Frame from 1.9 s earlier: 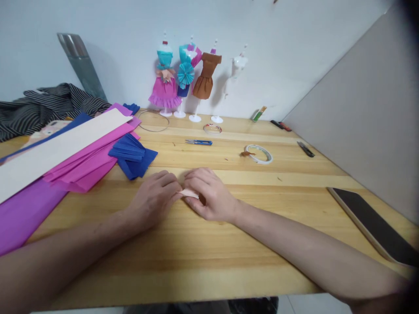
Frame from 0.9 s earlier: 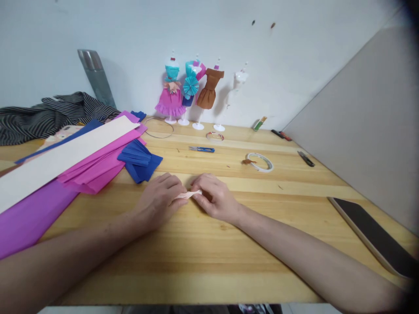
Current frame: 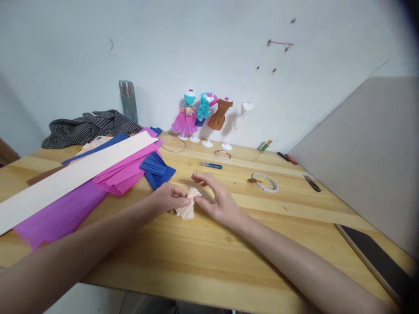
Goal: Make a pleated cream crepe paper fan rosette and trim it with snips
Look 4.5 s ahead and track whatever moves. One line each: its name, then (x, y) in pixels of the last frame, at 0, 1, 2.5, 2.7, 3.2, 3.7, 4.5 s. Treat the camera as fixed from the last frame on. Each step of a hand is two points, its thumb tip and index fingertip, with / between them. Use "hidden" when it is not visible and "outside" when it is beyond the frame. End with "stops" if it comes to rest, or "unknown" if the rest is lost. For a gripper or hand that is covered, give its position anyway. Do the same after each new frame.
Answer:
pleated cream crepe paper: (189, 203) (192, 200) (191, 207) (191, 207) (187, 196) (187, 194) (183, 191)
blue thread snips: (211, 165) (211, 165) (211, 165) (211, 165) (211, 165) (213, 173) (210, 183)
left hand: (193, 203)/(188, 207) (192, 192)/(188, 200) (194, 205)/(192, 207) (194, 205)/(192, 207) (190, 196)/(191, 196) (188, 195)/(188, 193) (186, 191)/(190, 184)
right hand: (195, 197)/(192, 180) (194, 198)/(199, 202) (191, 204)/(193, 205) (195, 199)/(195, 207) (212, 174)/(212, 162) (215, 176)/(214, 176) (208, 185)/(201, 184)

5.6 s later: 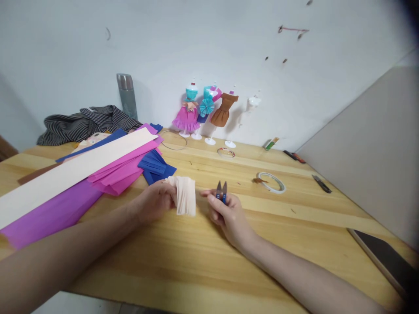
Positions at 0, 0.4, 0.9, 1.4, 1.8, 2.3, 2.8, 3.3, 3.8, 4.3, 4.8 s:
pleated cream crepe paper: (184, 194) (187, 199) (185, 203) (185, 205) (186, 207) (186, 207) (187, 207) (184, 195) (176, 183) stops
blue thread snips: (221, 195) (217, 202) (211, 202) (207, 203) (204, 202) (206, 201) (209, 199) (205, 198) (186, 206) stops
left hand: (181, 197)/(188, 195) (191, 197)/(199, 194) (196, 204)/(198, 202) (198, 208)/(195, 211) (196, 210)/(194, 208) (198, 204)/(199, 205) (195, 205)/(201, 203) (191, 191)/(196, 187) (178, 176)/(178, 166) (178, 177)/(181, 167) (177, 177)/(181, 169)
right hand: (205, 197)/(201, 200) (198, 207)/(200, 211) (196, 206)/(200, 211) (191, 207)/(201, 213) (192, 204)/(201, 212) (193, 204)/(201, 211) (194, 202)/(205, 210) (210, 193)/(200, 201) (196, 209)/(192, 221) (194, 205)/(193, 219) (196, 204)/(193, 218)

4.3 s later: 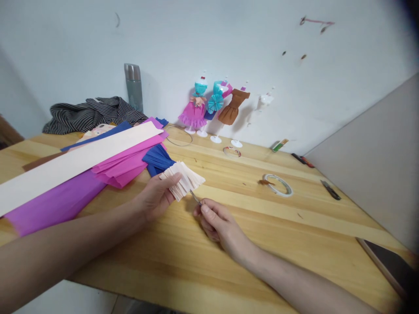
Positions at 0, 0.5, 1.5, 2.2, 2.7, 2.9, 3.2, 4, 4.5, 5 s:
pleated cream crepe paper: (183, 180) (182, 179) (186, 186) (185, 182) (187, 186) (187, 186) (186, 185) (186, 186) (186, 186) (188, 191)
left hand: (184, 173)/(187, 163) (183, 173)/(188, 164) (190, 179)/(190, 176) (187, 175)/(188, 171) (191, 182)/(191, 177) (192, 183)/(192, 178) (191, 181)/(190, 177) (192, 182)/(193, 178) (195, 183)/(193, 180) (197, 188)/(198, 187)

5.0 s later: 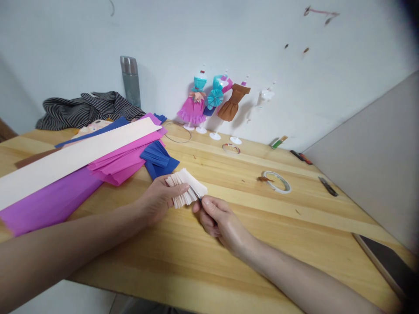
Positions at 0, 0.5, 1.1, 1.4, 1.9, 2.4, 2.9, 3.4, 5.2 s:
blue thread snips: (199, 198) (199, 200) (199, 198) (200, 199) (200, 198) (201, 199) (200, 198) (199, 196) (214, 187)
left hand: (195, 185)/(197, 184) (195, 186)/(196, 185) (196, 186)/(198, 187) (196, 186)/(197, 187) (195, 183)/(196, 184) (196, 185)/(196, 185) (195, 187)/(195, 187) (195, 187)/(193, 186) (184, 197)/(182, 206)
right hand: (202, 195)/(196, 210) (202, 195)/(198, 211) (201, 195)/(194, 208) (203, 194)/(194, 207) (202, 193)/(193, 205) (204, 194)/(196, 209) (203, 193)/(194, 208) (202, 196)/(198, 211) (222, 189)/(219, 197)

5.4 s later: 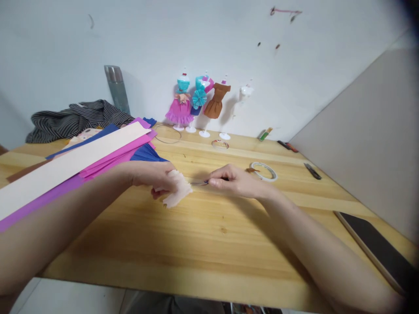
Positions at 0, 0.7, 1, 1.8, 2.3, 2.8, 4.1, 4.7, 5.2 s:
pleated cream crepe paper: (177, 188) (194, 182) (193, 184) (195, 185) (194, 183) stops
blue thread snips: (201, 181) (218, 178) (220, 177) (214, 179) stops
left hand: (177, 193)/(172, 201) (193, 178)/(190, 181) (193, 177)/(195, 179) (195, 179)/(198, 179) (196, 177)/(197, 177) (196, 177)/(195, 178) (197, 176)/(193, 177) (198, 178)/(195, 178) (194, 176)/(195, 177)

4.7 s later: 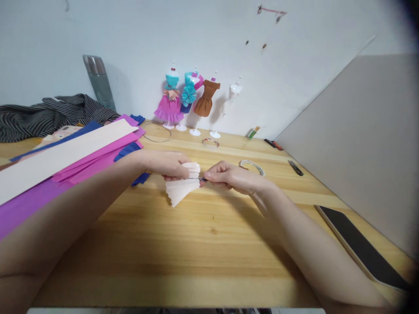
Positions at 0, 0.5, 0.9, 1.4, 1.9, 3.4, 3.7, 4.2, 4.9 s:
blue thread snips: (202, 179) (203, 179) (204, 178) (203, 181) (204, 177) (209, 168) stops
left hand: (187, 179)/(184, 179) (182, 177)/(184, 178) (181, 178)/(184, 179) (182, 179)/(183, 180) (181, 177)/(183, 177) (182, 175)/(178, 170) stops
right hand: (201, 174)/(203, 189) (203, 175)/(204, 188) (204, 174)/(204, 188) (203, 177)/(203, 189) (203, 173)/(203, 187) (213, 169)/(208, 161) (210, 170)/(204, 163) stops

